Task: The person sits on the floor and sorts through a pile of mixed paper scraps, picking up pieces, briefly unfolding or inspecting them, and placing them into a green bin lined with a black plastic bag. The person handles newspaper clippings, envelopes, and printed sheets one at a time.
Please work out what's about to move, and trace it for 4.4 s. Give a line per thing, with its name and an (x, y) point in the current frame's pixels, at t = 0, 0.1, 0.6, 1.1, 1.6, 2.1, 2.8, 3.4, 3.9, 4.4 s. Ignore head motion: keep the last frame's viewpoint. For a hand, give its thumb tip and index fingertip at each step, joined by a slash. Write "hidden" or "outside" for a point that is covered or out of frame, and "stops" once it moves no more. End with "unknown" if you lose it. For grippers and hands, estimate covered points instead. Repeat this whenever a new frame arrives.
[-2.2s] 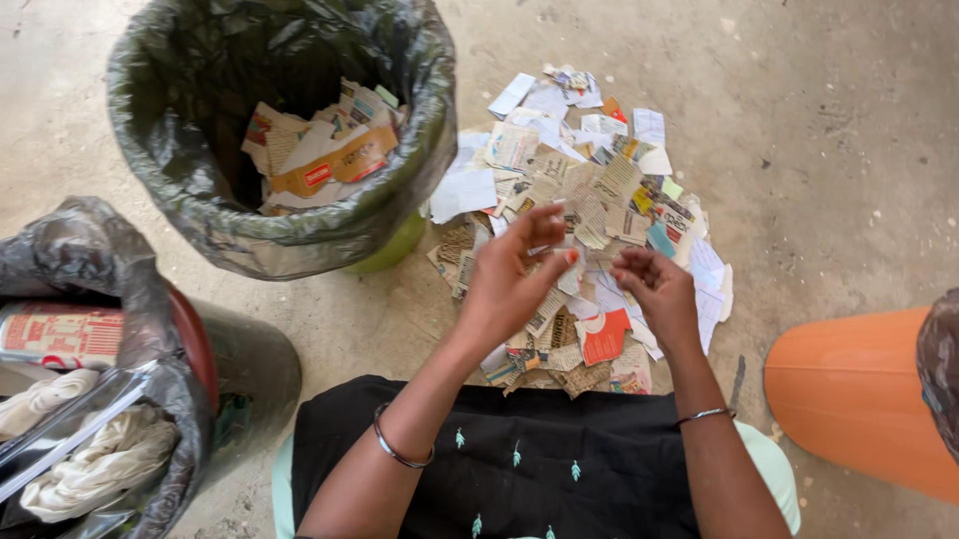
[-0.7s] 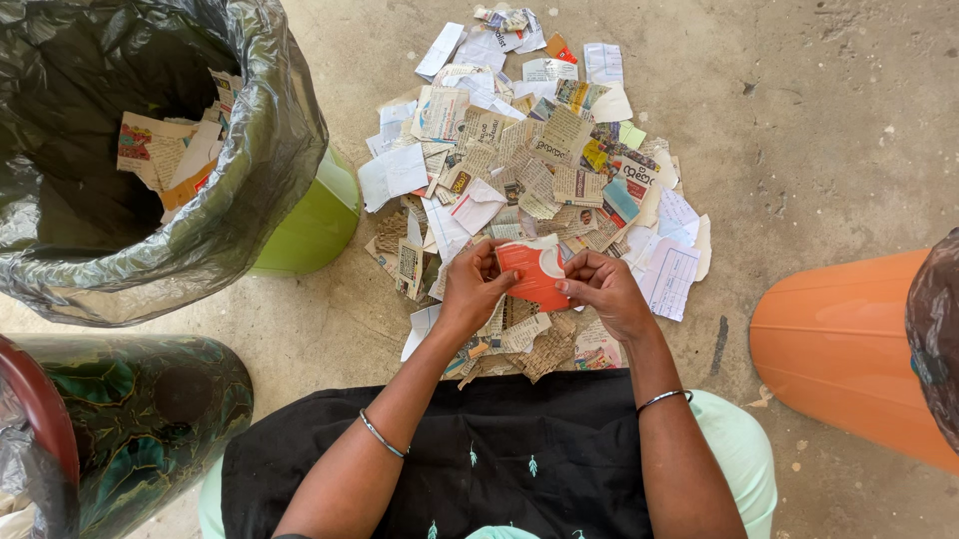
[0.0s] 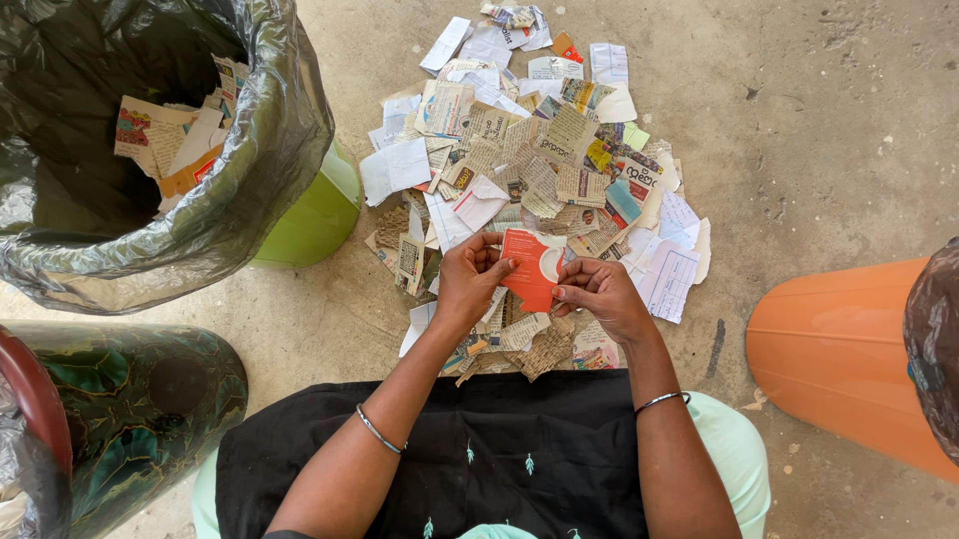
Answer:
red and white card piece: (532, 269) (532, 267) (301, 116) (163, 199) stops
grey newspaper strip: hidden hidden (494, 255) (494, 255) (494, 255) (494, 255) (494, 255) (496, 264) (509, 290) (519, 281)
left hand: (516, 260)/(512, 241) (516, 258)/(513, 239) (247, 186)/(201, 139) (193, 416)/(209, 386) outside outside (499, 388)/(493, 352) (496, 287)/(480, 270) (497, 306)/(500, 271) (493, 301)/(489, 273)
right hand: (558, 289)/(558, 281) (559, 288)/(559, 280) (367, 151)/(369, 133) (262, 111)/(245, 69) (592, 337)/(597, 313) (609, 338)/(622, 312) (546, 298)/(544, 278) (550, 275)/(511, 295) (541, 287)/(557, 253) (557, 278)/(564, 264)

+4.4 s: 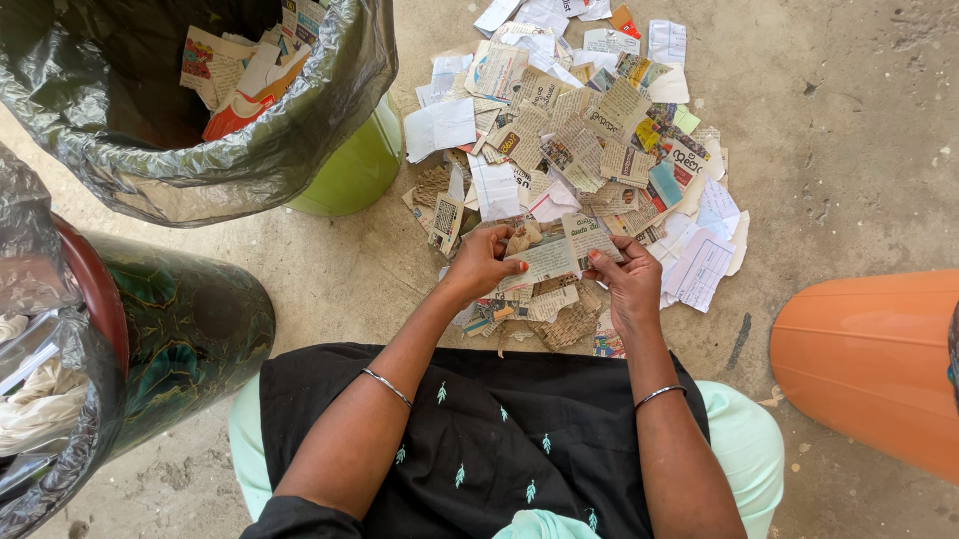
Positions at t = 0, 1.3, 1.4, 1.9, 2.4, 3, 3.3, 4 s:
grey newspaper strip: (554, 252) (559, 243) (559, 239) (368, 22) hidden hidden hidden hidden
large beige newspaper clipping: (502, 247) (502, 247) (502, 247) (502, 247) (502, 247) (534, 253) (541, 244) (544, 252)
left hand: (527, 268)/(524, 241) (524, 255)/(520, 241) (523, 253)/(518, 236) (276, 44)/outside (463, 174)/(446, 140) (514, 285)/(529, 224) (506, 265)/(531, 223) (535, 236)/(533, 237)
right hand: (594, 253)/(601, 240) (601, 248)/(607, 237) (604, 250)/(610, 240) (471, 47)/(466, 25) (563, 216)/(566, 198) (539, 273)/(542, 235) (553, 260)/(566, 216) (594, 236)/(596, 209)

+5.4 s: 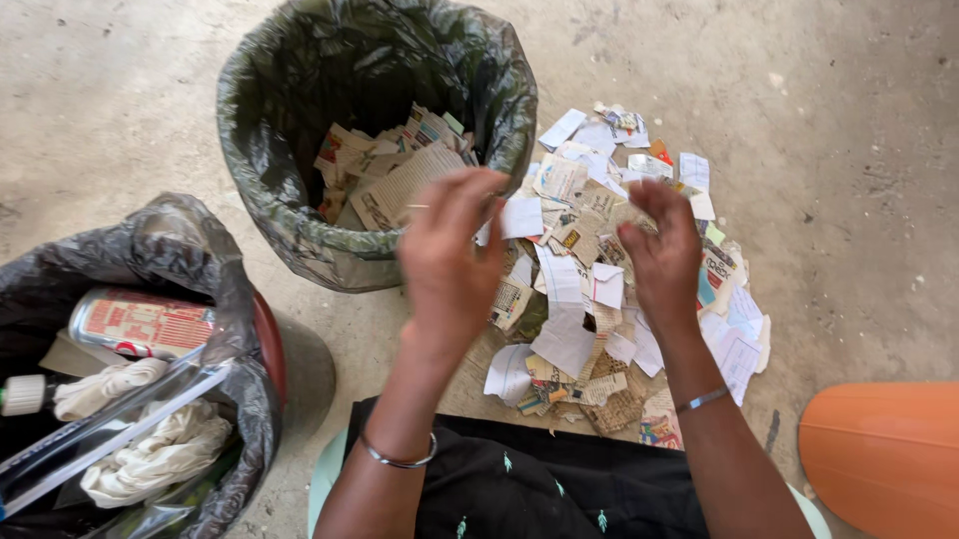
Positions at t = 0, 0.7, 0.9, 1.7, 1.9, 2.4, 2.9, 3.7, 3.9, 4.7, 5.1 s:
small white paper with pink stripe: (605, 284) (600, 289) (613, 306) (635, 319) (548, 201) hidden hidden hidden hidden hidden hidden
left hand: (502, 207)/(496, 179) (599, 300)/(600, 286) (593, 316)/(599, 311) (621, 309)/(640, 299) (523, 206)/(533, 191) (488, 209)/(473, 182) (585, 348)/(591, 308) (549, 309)/(559, 287) (552, 311)/(559, 280) (557, 305)/(570, 294) (580, 293)/(593, 282)
right hand: (623, 231)/(643, 190) (650, 336)/(649, 320) (641, 332)/(632, 320) (655, 320)/(661, 305) (585, 195)/(593, 176) (546, 188)/(546, 163) (613, 346)/(613, 319) (623, 338)/(631, 320) (666, 327)/(663, 326) (627, 346)/(628, 336) (626, 347)/(630, 337)

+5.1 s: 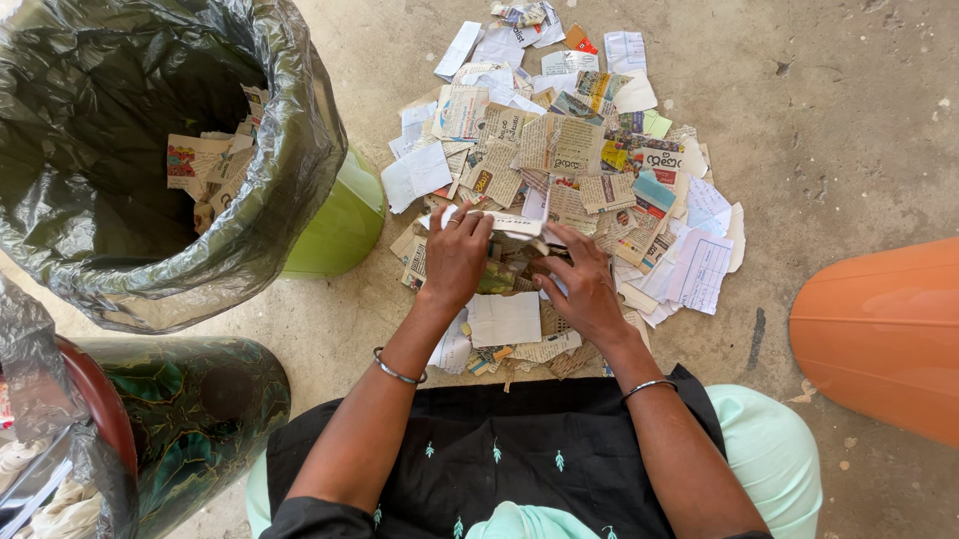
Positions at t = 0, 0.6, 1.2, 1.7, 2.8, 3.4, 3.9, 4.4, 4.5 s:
white NO FUSS label: (502, 222) (503, 214) (539, 221) (514, 230) (532, 262) (486, 229) (177, 125) hidden hidden
left hand: (480, 230)/(491, 213) (480, 238)/(479, 200) (489, 242)/(486, 206) (502, 266)/(479, 225) (503, 255)/(521, 226) (404, 241)/(394, 186) (51, 183)/(5, 156) (44, 190)/outside (92, 208)/(21, 157)
right hand: (536, 279)/(539, 266) (581, 249)/(596, 219) (522, 298)/(525, 285) (542, 267)/(552, 228) (572, 248)/(576, 227) (551, 227)/(562, 211) (243, 91)/(242, 66) (277, 109)/(264, 50) (451, 195)/(450, 158)

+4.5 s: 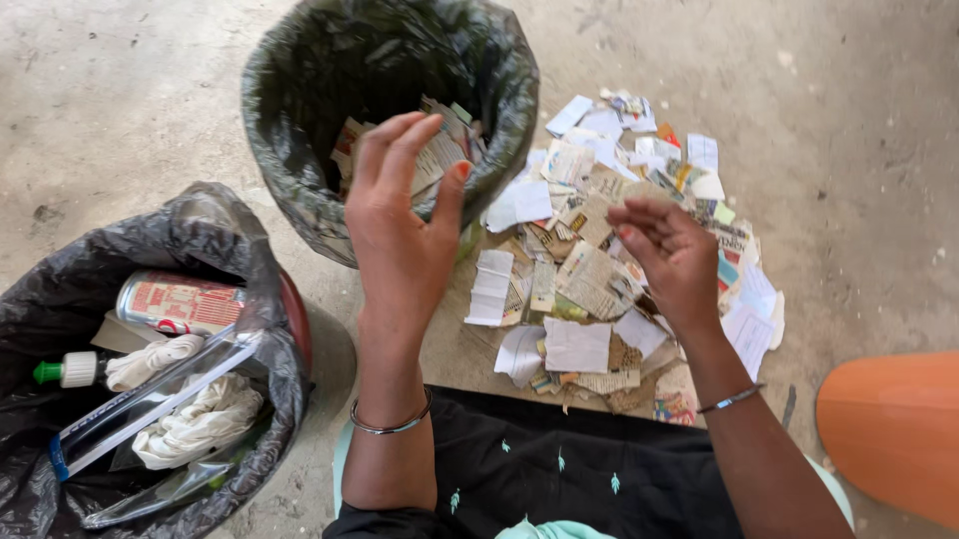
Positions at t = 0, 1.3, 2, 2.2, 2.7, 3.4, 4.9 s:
newspaper clipping with dense text: (596, 280) (596, 280) (616, 331) (616, 333) (614, 312) (498, 145) hidden
left hand: (464, 174)/(439, 131) (606, 374)/(610, 329) (618, 334)/(607, 297) (607, 322)/(602, 320) (599, 297)/(592, 286) (440, 114)/(430, 67) (627, 317)/(629, 311)
right hand: (628, 235)/(631, 210) (671, 320)/(681, 302) (688, 325)/(664, 327) (686, 319)/(667, 307) (639, 313)/(641, 300) (535, 134)/(538, 126) (642, 338)/(645, 322)

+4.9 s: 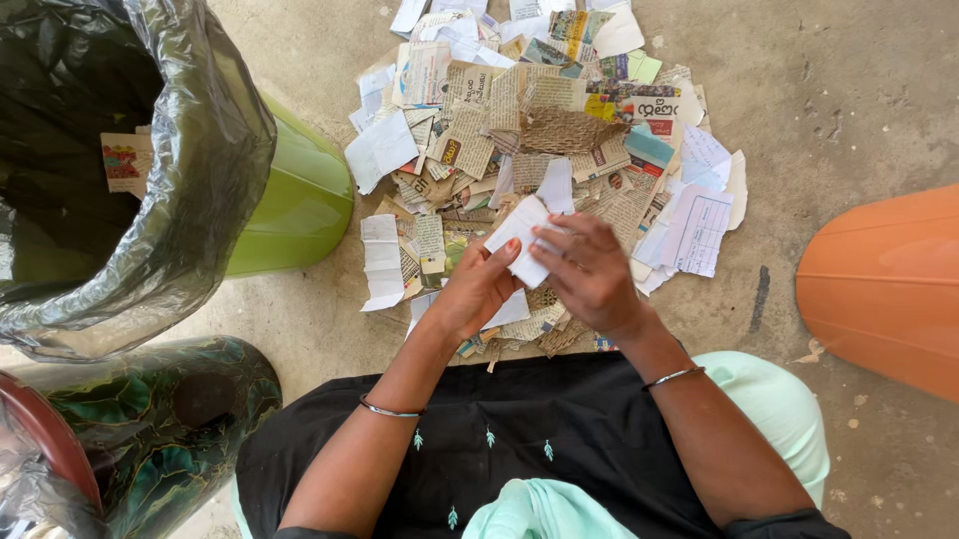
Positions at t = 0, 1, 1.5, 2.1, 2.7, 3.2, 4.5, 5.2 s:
folded white paper slip: (524, 240) (547, 243) (203, 103) (116, 195) stops
newspaper clipping with blue picture: hidden hidden hidden hidden hidden hidden (470, 199) (454, 219)
left hand: (515, 246)/(529, 231) (521, 252)/(507, 216) (54, 198)/outside outside (452, 177)/(403, 151) (463, 127)/(396, 114) (455, 229)/(443, 221) (469, 268)/(424, 211)
right hand: (543, 266)/(537, 249) (569, 246)/(569, 217) (236, 96)/(203, 42) (152, 73)/outside (632, 184)/(651, 155) (574, 207)/(607, 147) (543, 274)/(538, 218) (505, 308)/(510, 225)

